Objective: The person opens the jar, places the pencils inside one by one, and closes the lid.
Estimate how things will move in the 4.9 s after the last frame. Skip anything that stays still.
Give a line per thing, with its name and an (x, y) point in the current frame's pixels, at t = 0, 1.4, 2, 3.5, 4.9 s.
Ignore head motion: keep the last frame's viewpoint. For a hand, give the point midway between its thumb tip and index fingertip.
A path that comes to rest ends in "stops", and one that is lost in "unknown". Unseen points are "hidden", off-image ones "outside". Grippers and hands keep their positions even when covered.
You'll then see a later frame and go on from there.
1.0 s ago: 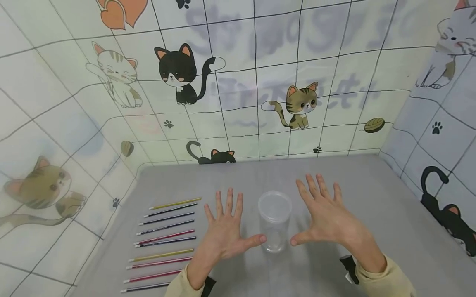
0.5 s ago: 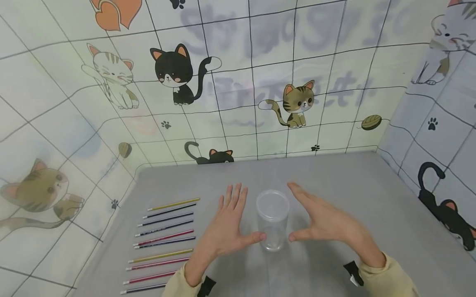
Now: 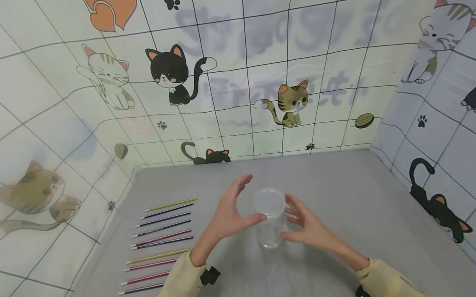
left hand: (261, 196) (281, 200) (274, 198) stops
right hand: (286, 214) (270, 227) stops

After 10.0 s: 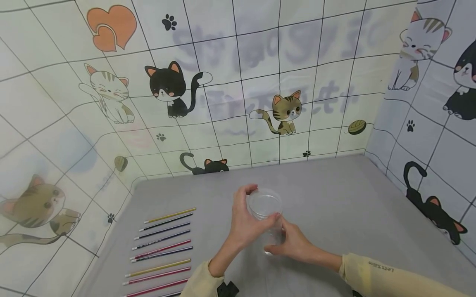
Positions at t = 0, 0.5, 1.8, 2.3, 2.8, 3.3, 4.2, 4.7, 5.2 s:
clear round plastic lid: (265, 203) (245, 200) (238, 218) (238, 222) (239, 225) stops
left hand: (271, 199) (253, 197) (244, 217) (243, 220) (243, 224) (243, 228) (215, 240) (193, 272) (186, 276)

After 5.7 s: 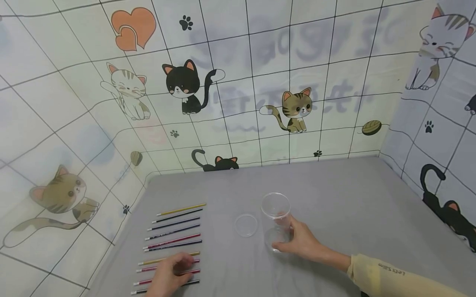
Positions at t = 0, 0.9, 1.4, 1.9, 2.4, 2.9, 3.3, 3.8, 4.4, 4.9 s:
red pencil: (167, 278) (164, 254) (177, 234) (199, 225) (236, 197) (271, 172) (278, 185) (274, 205) (267, 208) (277, 221)
left hand: (196, 271) (191, 250) (201, 224) (219, 205) (249, 175) (280, 151) (286, 164) (278, 179) (271, 187) (262, 193)

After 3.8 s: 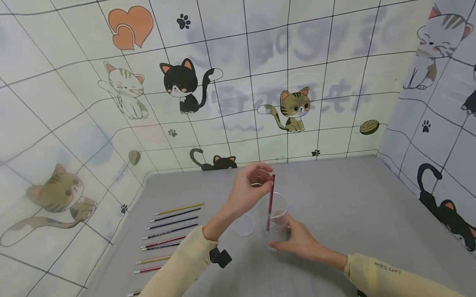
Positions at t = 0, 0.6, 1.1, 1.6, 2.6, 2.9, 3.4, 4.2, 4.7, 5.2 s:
red pencil: (271, 204) (265, 208) (275, 220) stops
black pencil: (136, 293) (136, 293) (136, 293) (136, 293) (136, 293) (136, 293) (136, 293) (160, 286) (167, 271) (184, 243)
left hand: (276, 178) (269, 187) (260, 192) (226, 221) (196, 257) (190, 265) (188, 275) (190, 275) (191, 257) (207, 229)

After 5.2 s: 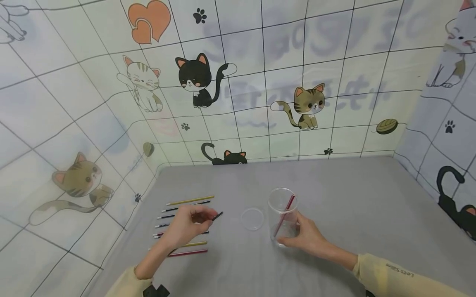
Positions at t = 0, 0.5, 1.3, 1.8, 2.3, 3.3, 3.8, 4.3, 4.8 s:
black pencil: (195, 233) (223, 214) (257, 186) (272, 169) (278, 170) (274, 195) (277, 201) (279, 215) (279, 215)
left hand: (217, 222) (242, 198) (265, 164) (276, 147) (279, 147) (278, 174) (276, 180) (274, 183) (264, 189)

